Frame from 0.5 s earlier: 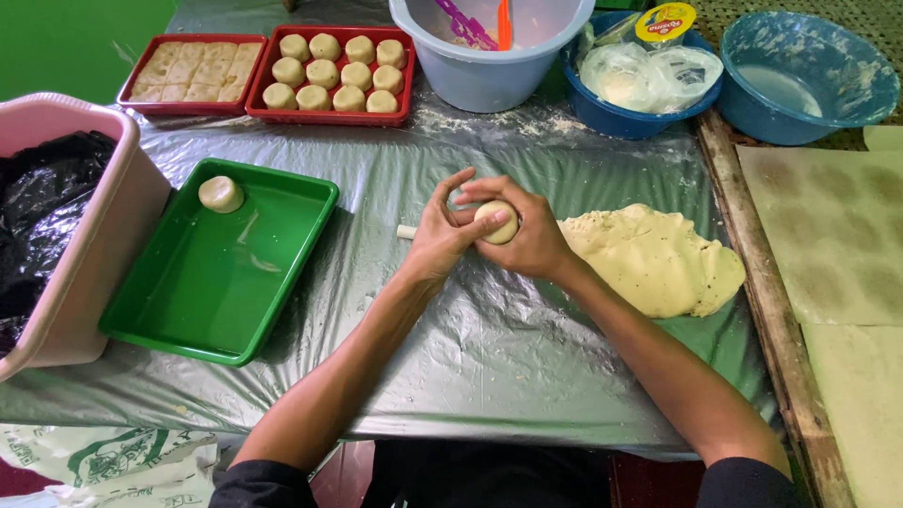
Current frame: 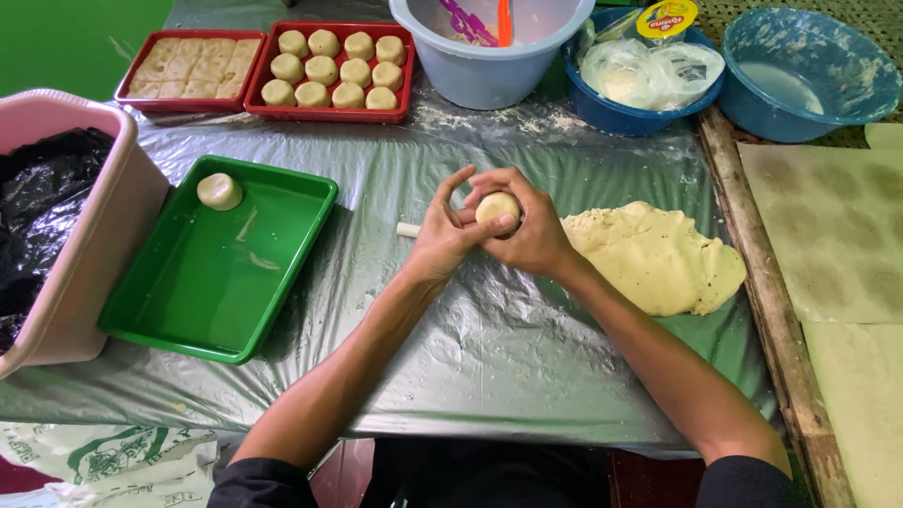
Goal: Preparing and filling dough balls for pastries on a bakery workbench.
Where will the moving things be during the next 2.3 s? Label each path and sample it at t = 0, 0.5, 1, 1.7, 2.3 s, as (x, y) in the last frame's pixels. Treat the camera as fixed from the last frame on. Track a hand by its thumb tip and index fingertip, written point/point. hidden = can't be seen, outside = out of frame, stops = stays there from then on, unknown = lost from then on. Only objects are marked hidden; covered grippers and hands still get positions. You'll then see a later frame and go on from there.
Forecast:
round pale dough ball: (497, 213) (496, 215) (490, 214) (474, 204) (491, 212)
left hand: (507, 220)/(468, 170) (498, 208)/(464, 169) (509, 218)/(467, 169) (476, 197)/(429, 175) (504, 220)/(463, 170)

